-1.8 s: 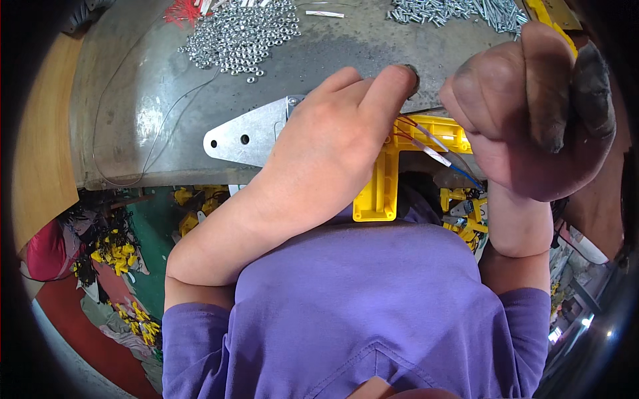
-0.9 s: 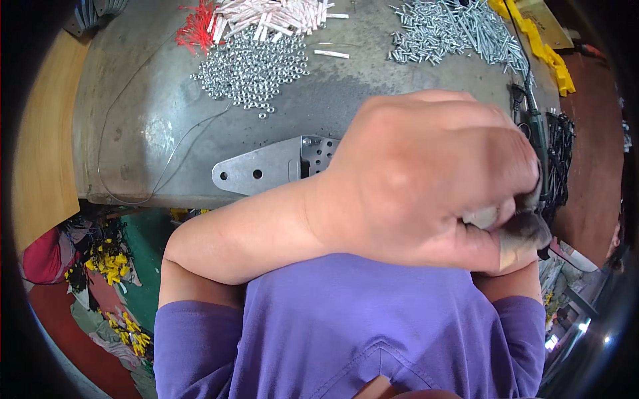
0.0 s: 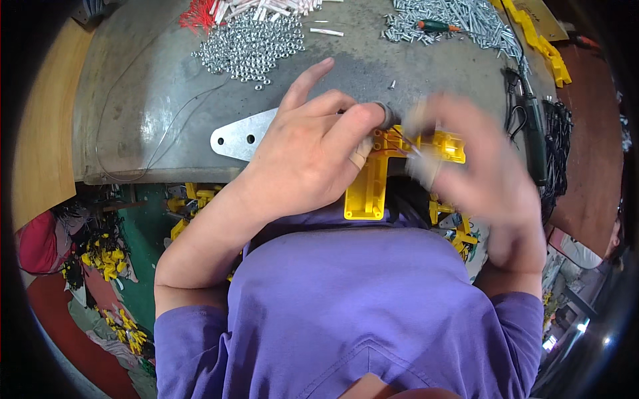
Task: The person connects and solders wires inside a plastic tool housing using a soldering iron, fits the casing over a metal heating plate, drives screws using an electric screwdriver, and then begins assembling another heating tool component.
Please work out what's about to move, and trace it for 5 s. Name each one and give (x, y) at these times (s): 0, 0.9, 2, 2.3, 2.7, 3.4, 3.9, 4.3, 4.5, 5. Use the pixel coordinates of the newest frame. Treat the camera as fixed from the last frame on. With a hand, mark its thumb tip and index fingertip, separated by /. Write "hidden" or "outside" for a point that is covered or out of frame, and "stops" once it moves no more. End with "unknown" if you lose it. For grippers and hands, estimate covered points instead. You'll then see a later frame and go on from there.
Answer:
yellow heating tool with metal plate: (337, 138) (348, 144) (371, 143) (365, 147) (341, 131) (329, 125) (331, 132) (348, 121) (346, 122) (342, 120)
yellow plastic housing cover: hidden hidden hidden hidden hidden outside outside (557, 101) (502, 119) (546, 161)
black power cord with plug: (514, 110) (514, 110) (511, 120) (503, 123) stops
left hand: (359, 139)/(379, 115) (349, 161)/(378, 116) (343, 133)/(395, 86) (358, 127)/(402, 92) (364, 220)/(379, 191) (354, 204)/(376, 174) (357, 210)/(375, 184) (367, 198)/(382, 180) (368, 199)/(380, 183) (366, 202)/(384, 178)
right hand: (423, 132)/(420, 111) (454, 187)/(470, 130) (464, 161)/(473, 154) (410, 158)/(412, 143) (399, 150)/(386, 133) (501, 17)/(495, 0) outside (559, 115)/(559, 107) (514, 144)/(516, 122) (521, 126)/(531, 112)

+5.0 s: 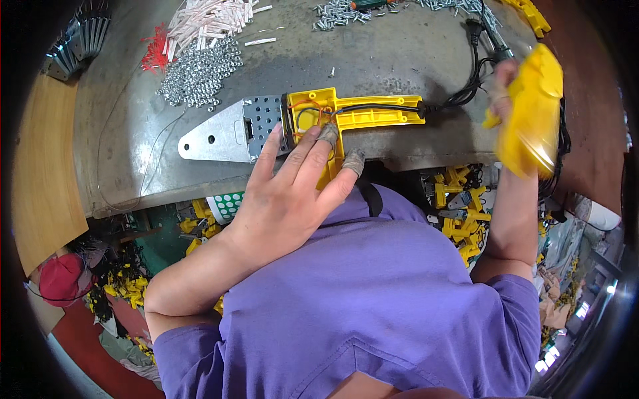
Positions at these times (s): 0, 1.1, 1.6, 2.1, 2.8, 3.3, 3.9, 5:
yellow plastic housing cover: (529, 112) (497, 95) (338, 129) (342, 133) (340, 131) (326, 135) stops
short silver screw: (332, 71) (332, 71) (332, 71) hidden hidden (361, 189) hidden hidden
left hand: (334, 194)/(346, 168) (337, 191)/(353, 165) (327, 218)/(350, 211) (336, 153)/(357, 114) (342, 196)/(361, 132) (320, 17)/outside (302, 119)/(286, 80) (326, 215)/(329, 190)
right hand: (492, 79)/(502, 62) (462, 95)/(448, 53) (365, 136)/(360, 91) (379, 118)/(366, 84) (348, 63)/(319, 45) (383, 177)/(365, 129) (356, 32)/(350, 13) (400, 80)/(372, 43)

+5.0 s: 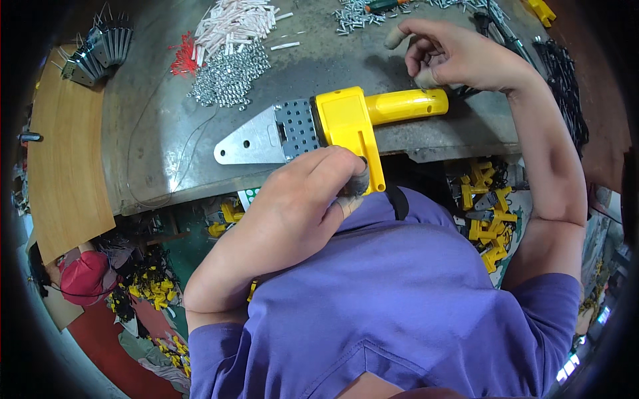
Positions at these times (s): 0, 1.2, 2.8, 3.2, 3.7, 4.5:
long silver screw: hidden hidden outside (362, 49) (399, 68) (381, 75)
long silver screw: hidden hidden (418, 28) (436, 34) (376, 113) (363, 122)
left hand: (352, 204)/(353, 177) (332, 37)/(334, 7) outside (378, 62)/(379, 23) (389, 82)/(393, 43) (371, 83)/(384, 56)
right hand: (414, 75)/(385, 43) (433, 126)/(434, 109) (427, 22)/(418, 7) (443, 48)/(427, 21) (404, 125)/(405, 118) (390, 138)/(377, 120)

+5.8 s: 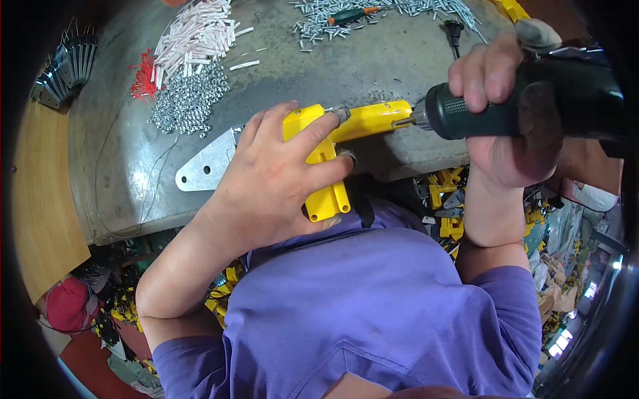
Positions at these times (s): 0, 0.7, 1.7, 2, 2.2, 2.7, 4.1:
yellow heating tool with metal plate: (280, 140) (281, 138) (283, 116) (285, 112) (283, 108) (296, 118) (300, 140)
yellow plastic housing cover: (318, 148) (327, 138) (348, 105) (354, 103) (348, 98) (354, 104) (361, 141)
dark green electric screwdriver: (534, 100) (499, 70) (342, 293) (404, 278) (414, 303) (433, 291) (256, 14)
left hand: (324, 210)/(340, 165) (341, 211)/(344, 165) (355, 163)/(365, 115) (355, 163)/(370, 110) (352, 159)/(361, 109) (365, 175)/(382, 116) (358, 210)/(383, 166)
right hand: (551, 114)/(506, 34) (571, 103)/(511, 16) (468, 266)/(422, 192) (439, 286)/(419, 159) (446, 305)/(380, 197) (359, 278)/(365, 177) (314, 66)/(254, 11)

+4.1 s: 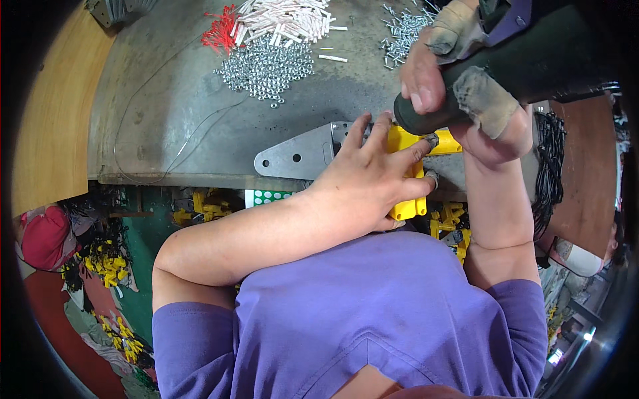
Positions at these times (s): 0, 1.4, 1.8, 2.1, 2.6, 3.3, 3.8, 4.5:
yellow heating tool with metal plate: (359, 143) (355, 146) (357, 147) (365, 150) (368, 152) (367, 156) (364, 157) (368, 150)
yellow plastic housing cover: (409, 160) (388, 156) (389, 158) (396, 159) (397, 158) (396, 161) (394, 162) (396, 155)
dark green electric screwdriver: (499, 72) (495, 157) (505, 139) (499, 131) (501, 133) (498, 134) (498, 135) (520, 132)
left hand: (392, 218)/(426, 185) (366, 187)/(362, 114) (365, 185)/(360, 113) (375, 187)/(375, 119) (270, 120)/(278, 103) (343, 144)/(360, 106) (344, 148)/(347, 130) (275, 108)/(287, 88)
right hand: (482, 101)/(436, 38) (540, 162)/(520, 145) (546, 142)/(526, 124) (537, 129)/(517, 115) (537, 132)/(519, 117) (538, 136)/(520, 119) (541, 139)/(521, 118) (554, 135)/(542, 115)

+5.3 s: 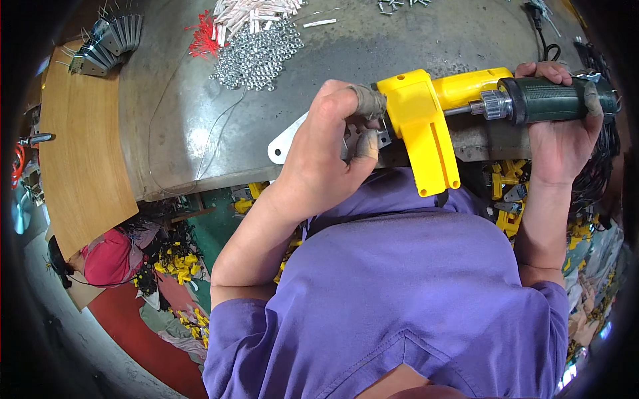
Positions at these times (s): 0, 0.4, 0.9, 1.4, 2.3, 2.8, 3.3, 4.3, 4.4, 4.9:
yellow heating tool with metal plate: (384, 112) (383, 114) (380, 108) (374, 113) (261, 97) (259, 88) (244, 95) stops
yellow plastic housing cover: (416, 114) (415, 115) (416, 111) (411, 112) (247, 65) (237, 60) (230, 86) stops
dark green electric screwdriver: (547, 100) (548, 103) (548, 100) (578, 70) hidden hidden hidden (484, 193) stops
black power cord with plug: (546, 48) (546, 48) (546, 48) (546, 48) outside outside hidden hidden hidden hidden
sheet of green dot stickers: (304, 191) (304, 191) (304, 191) (304, 191) (304, 191) (304, 191) (302, 185) (287, 196) (284, 198) (273, 195)
left hand: (371, 137)/(368, 102) (370, 142)/(364, 106) (377, 133)/(368, 122) (356, 161)/(335, 104) (244, 145)/(221, 133) (243, 146)/(224, 131) (288, 204)/(260, 191) (301, 211)/(260, 207) (300, 212)/(257, 209) (300, 228)/(242, 215)
right hand: (597, 110)/(570, 77) (598, 116)/(572, 84) (597, 115)/(570, 83) (578, 79)/(590, 76) unknown

